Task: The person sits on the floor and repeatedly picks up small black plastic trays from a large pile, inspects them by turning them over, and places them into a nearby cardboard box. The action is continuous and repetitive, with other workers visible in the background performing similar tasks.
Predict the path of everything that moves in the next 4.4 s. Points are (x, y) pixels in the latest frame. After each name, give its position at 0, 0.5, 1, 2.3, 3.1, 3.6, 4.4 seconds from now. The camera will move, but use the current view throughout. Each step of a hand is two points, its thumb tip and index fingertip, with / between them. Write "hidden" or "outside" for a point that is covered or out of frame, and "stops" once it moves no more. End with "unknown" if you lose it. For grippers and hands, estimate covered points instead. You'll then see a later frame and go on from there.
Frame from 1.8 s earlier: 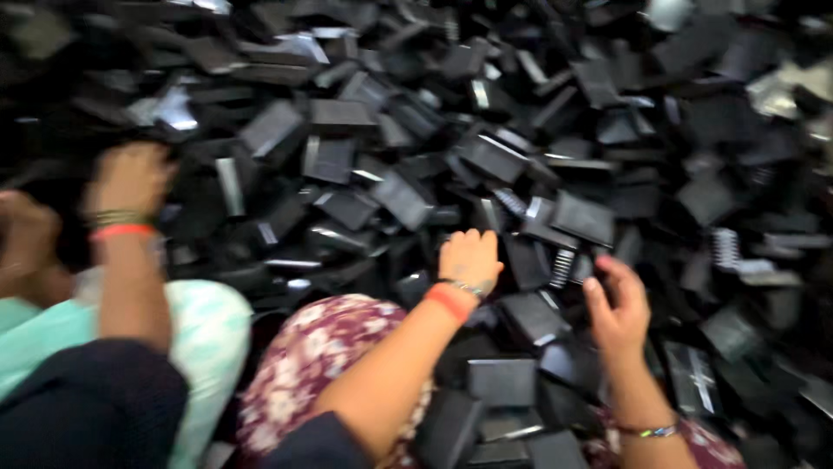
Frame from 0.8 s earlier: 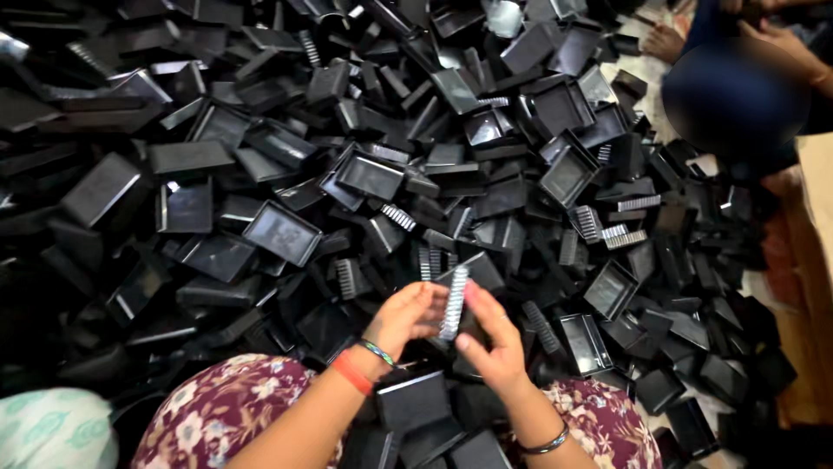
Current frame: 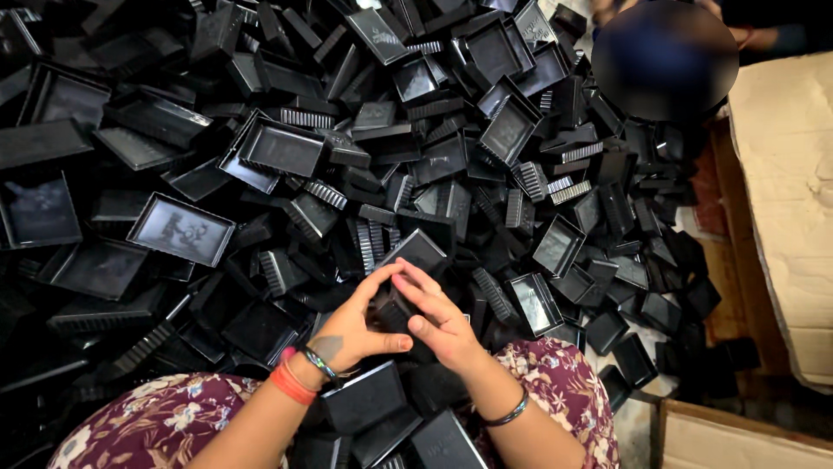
black plastic tray: (404, 302) (397, 284) (414, 266) hidden hidden hidden hidden
black plastic tray: (388, 310) (379, 298) (382, 300) (398, 256) hidden hidden hidden
black plastic tray: hidden hidden hidden hidden (393, 201) (269, 238) (287, 220)
left hand: (408, 349)/(401, 265) (393, 318)/(375, 241) (391, 311)/(374, 238) (391, 277)/(392, 260) (365, 227)/(340, 204) (282, 216)/(286, 204) (228, 206)/(262, 187)
right hand: (406, 324)/(395, 283) (420, 298)/(418, 263) (431, 295)/(432, 253) (385, 176)/(391, 137) (418, 188)/(407, 165) (307, 258)/(313, 224) unknown

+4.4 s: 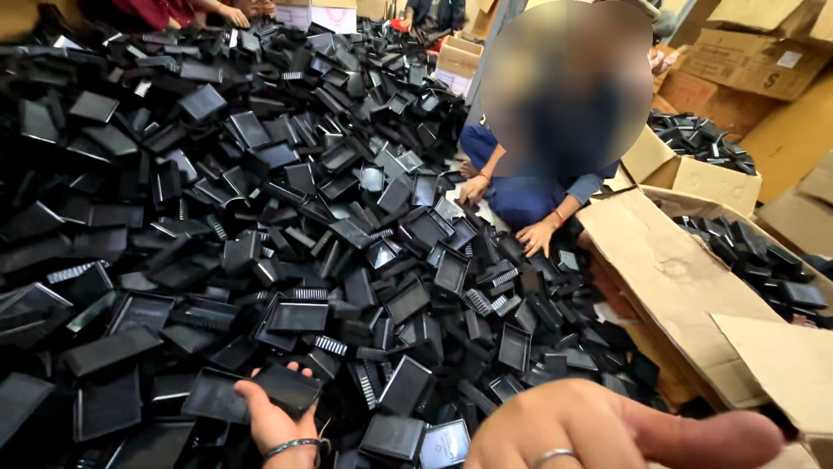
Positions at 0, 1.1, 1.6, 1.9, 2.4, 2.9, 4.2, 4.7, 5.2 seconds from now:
black plastic tray: (286, 388) (274, 378) (342, 379) (382, 436) outside outside outside hidden hidden
black plastic tray: hidden (344, 315) (399, 392) (410, 431) (324, 464) outside outside hidden hidden
left hand: (237, 385)/(262, 365) (279, 360)/(250, 347) (344, 361)/(364, 346) (370, 433)/(407, 408) outside/(340, 444) (335, 443)/(341, 412) (359, 456)/(348, 429) (392, 381)/(372, 350) (346, 376)/(358, 356)
right hand: outside (339, 359)/(330, 328) (404, 398)/(413, 372) (424, 425)/(448, 383) outside outside outside (505, 382)/(500, 379) (468, 383)/(460, 381)

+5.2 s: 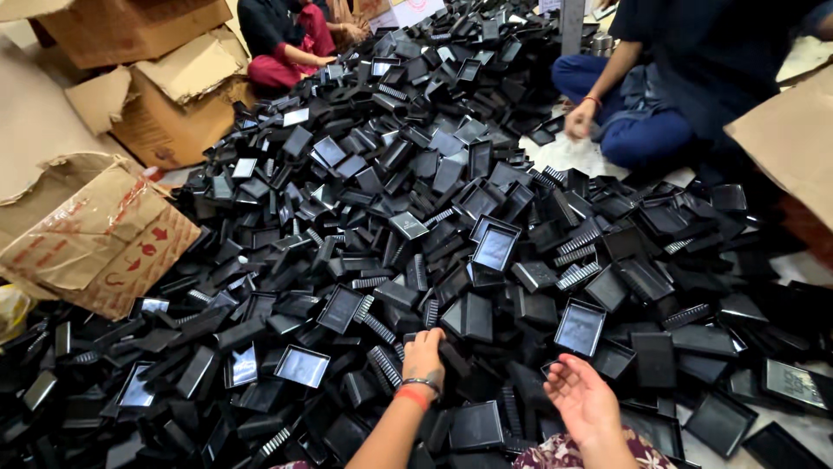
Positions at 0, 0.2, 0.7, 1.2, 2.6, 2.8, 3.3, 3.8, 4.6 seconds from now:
ribbed black plastic tray: (431, 326) (432, 345) (521, 388) (533, 385) (460, 405) (461, 407) hidden hidden hidden
black plastic tray: hidden hidden hidden (420, 281) (443, 400) (450, 415) hidden hidden hidden
left hand: (435, 353)/(445, 334) (415, 349)/(422, 325) (491, 411)/(485, 363) (435, 300)/(432, 299) (452, 400)/(418, 374) (452, 399)/(429, 374) (488, 380)/(473, 335) (496, 289)/(498, 282) (391, 354)/(382, 324)
right hand: (574, 363)/(566, 360) (563, 362)/(557, 357) (513, 386)/(511, 377) (545, 372)/(529, 374) (470, 437)/(465, 385) (468, 444)/(464, 396) (603, 358)/(579, 356) (552, 370)/(535, 370) (511, 373)/(498, 369)

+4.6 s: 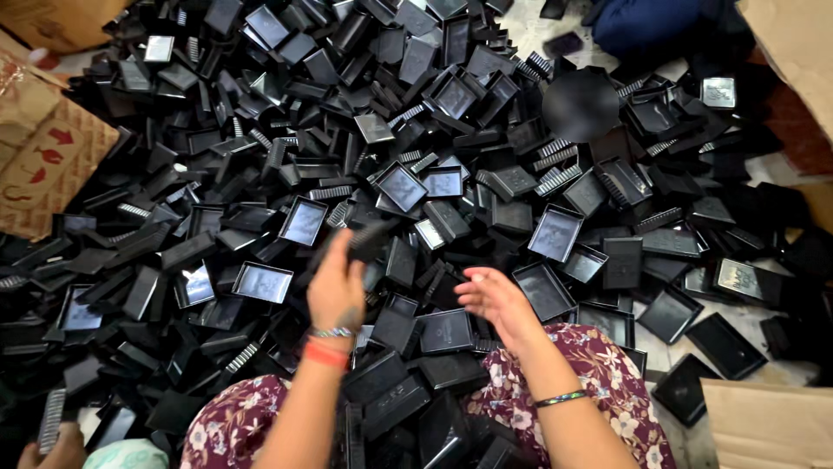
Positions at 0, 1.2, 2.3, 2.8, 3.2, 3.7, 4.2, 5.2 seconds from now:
black plastic tray: (362, 244) (529, 260) (542, 257) (542, 262) (521, 264) (526, 261) (480, 276) (455, 287)
black plastic tray: hidden hidden hidden hidden hidden hidden (348, 256) (437, 294)
left hand: (358, 265)/(346, 235) (319, 262)/(306, 259) (349, 296)/(310, 283) (317, 211)/(288, 172) (294, 218)/(259, 188) (339, 361)/(335, 353) (335, 282)/(330, 268) (456, 333)/(419, 277)
right hand: (480, 278)/(468, 274) (549, 248)/(520, 248) (555, 251)/(528, 251) (555, 256)/(529, 256) (532, 258)/(507, 258) (540, 257)/(513, 256) (500, 263)/(473, 263) (466, 295)/(457, 276)

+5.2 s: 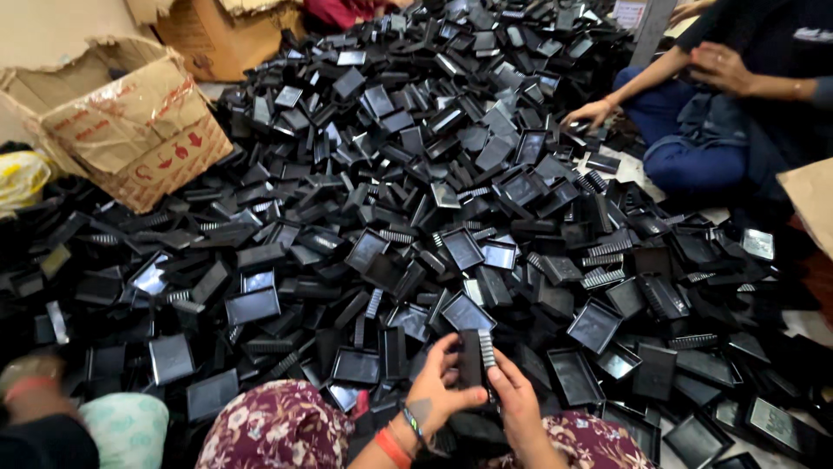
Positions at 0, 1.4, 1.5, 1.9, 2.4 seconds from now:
black plastic tray: hidden (484, 361) (519, 361) (534, 371) (550, 380)
left hand: (484, 399)/(456, 337) (494, 359)/(489, 351) (504, 394)/(505, 383) (376, 334)/(335, 315) (411, 270)/(375, 256)
right hand: (495, 368)/(487, 349) (526, 370)/(531, 340) (525, 370)/(524, 341) (563, 354)/(523, 357) (578, 358)/(538, 359)

